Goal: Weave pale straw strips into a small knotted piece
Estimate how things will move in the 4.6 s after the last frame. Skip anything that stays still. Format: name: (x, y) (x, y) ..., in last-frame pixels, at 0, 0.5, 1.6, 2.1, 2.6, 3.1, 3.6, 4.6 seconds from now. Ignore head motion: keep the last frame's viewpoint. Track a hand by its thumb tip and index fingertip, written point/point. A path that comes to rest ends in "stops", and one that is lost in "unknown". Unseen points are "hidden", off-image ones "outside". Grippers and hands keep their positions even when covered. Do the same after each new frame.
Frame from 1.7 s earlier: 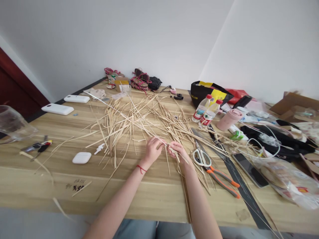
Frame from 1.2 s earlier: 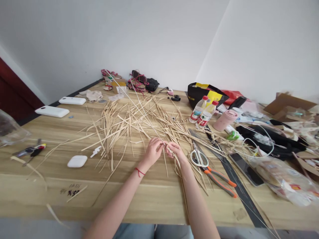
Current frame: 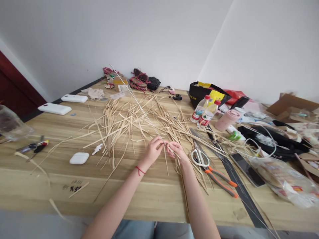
right hand: (170, 146)/(168, 149) (170, 147)/(168, 151) (172, 143)/(168, 146) (174, 141)/(170, 142) (171, 142)/(167, 140) (169, 143)/(166, 141) (168, 143)/(165, 141) (164, 145)/(163, 141)

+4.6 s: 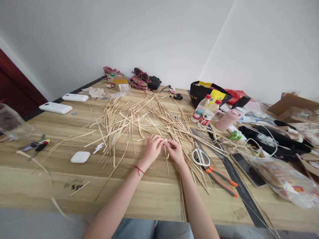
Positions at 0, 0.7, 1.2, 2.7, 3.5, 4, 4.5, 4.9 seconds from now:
left hand: (164, 142)/(165, 143) (164, 142)/(167, 142) (163, 142)/(164, 143) (163, 143)/(157, 141) (160, 141)/(162, 140) stops
right hand: (165, 144)/(163, 141) (166, 144)/(167, 141) (165, 145)/(166, 140) (165, 146)/(165, 139) (169, 142)/(170, 137) (166, 145)/(167, 138) (170, 142)/(172, 137) (168, 144)/(170, 136)

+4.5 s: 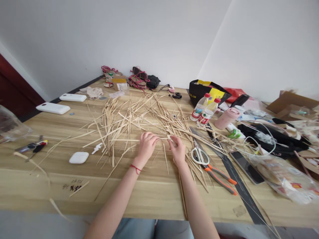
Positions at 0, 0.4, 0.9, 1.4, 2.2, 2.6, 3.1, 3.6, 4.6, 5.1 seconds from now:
right hand: (169, 141)/(171, 136) (167, 143)/(169, 135) (166, 143)/(168, 136) (165, 144)/(165, 138) (166, 143)/(168, 134) (166, 143)/(166, 137) (167, 143)/(168, 134) (167, 142)/(167, 138) (167, 143)/(168, 137) (165, 144)/(168, 135)

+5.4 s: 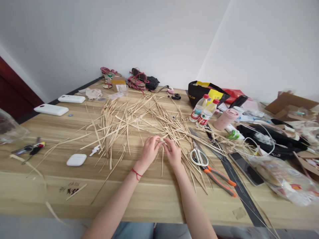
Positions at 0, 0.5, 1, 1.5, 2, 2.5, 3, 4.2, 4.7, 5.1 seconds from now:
small woven straw piece with long loose ends: (162, 139) (162, 138) (156, 137) (159, 141) (157, 139) (161, 141) (162, 141) (163, 143) (162, 143) (160, 146)
left hand: (161, 143)/(161, 139) (158, 138)/(162, 134) (158, 140)/(153, 129) (161, 145)/(160, 131) (158, 143)/(156, 130) (163, 146)/(163, 132) (163, 145)/(161, 131) (161, 143)/(158, 130) (162, 142)/(161, 133) (158, 140)/(157, 134)
right hand: (164, 146)/(164, 139) (163, 144)/(165, 141) (180, 140)/(174, 143) (189, 145)/(191, 137) (184, 145)/(179, 145) (166, 143)/(163, 142) (166, 143)/(165, 144) (168, 146)/(168, 146) (164, 145)/(167, 148) (162, 147)/(165, 149)

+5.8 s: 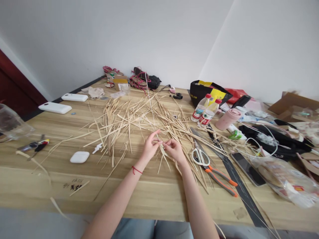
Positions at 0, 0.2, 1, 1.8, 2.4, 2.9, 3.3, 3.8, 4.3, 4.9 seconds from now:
left hand: (162, 143)/(160, 130) (162, 143)/(160, 130) (162, 140)/(162, 138) (162, 140)/(160, 137) (161, 139)/(159, 138) (162, 140)/(161, 136) (161, 139)/(161, 134) (161, 140)/(162, 133) (162, 141)/(163, 132) (164, 143)/(166, 137)

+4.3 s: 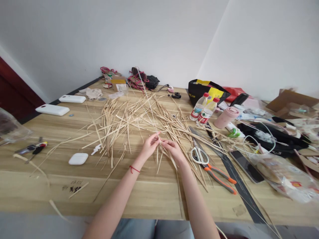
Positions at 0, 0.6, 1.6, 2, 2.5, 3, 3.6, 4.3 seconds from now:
left hand: (161, 141)/(161, 132) (163, 143)/(165, 136) (163, 142)/(164, 135) (156, 135)/(164, 135) (149, 132)/(159, 135) (160, 138)/(163, 140) (159, 140)/(159, 137) (156, 137)/(157, 137)
right hand: (163, 144)/(164, 147) (164, 145)/(162, 144) (163, 143)/(162, 136) (165, 141)/(162, 137) (168, 139)/(166, 137) (165, 140)/(163, 139) (166, 139)/(163, 141) (163, 141)/(162, 141)

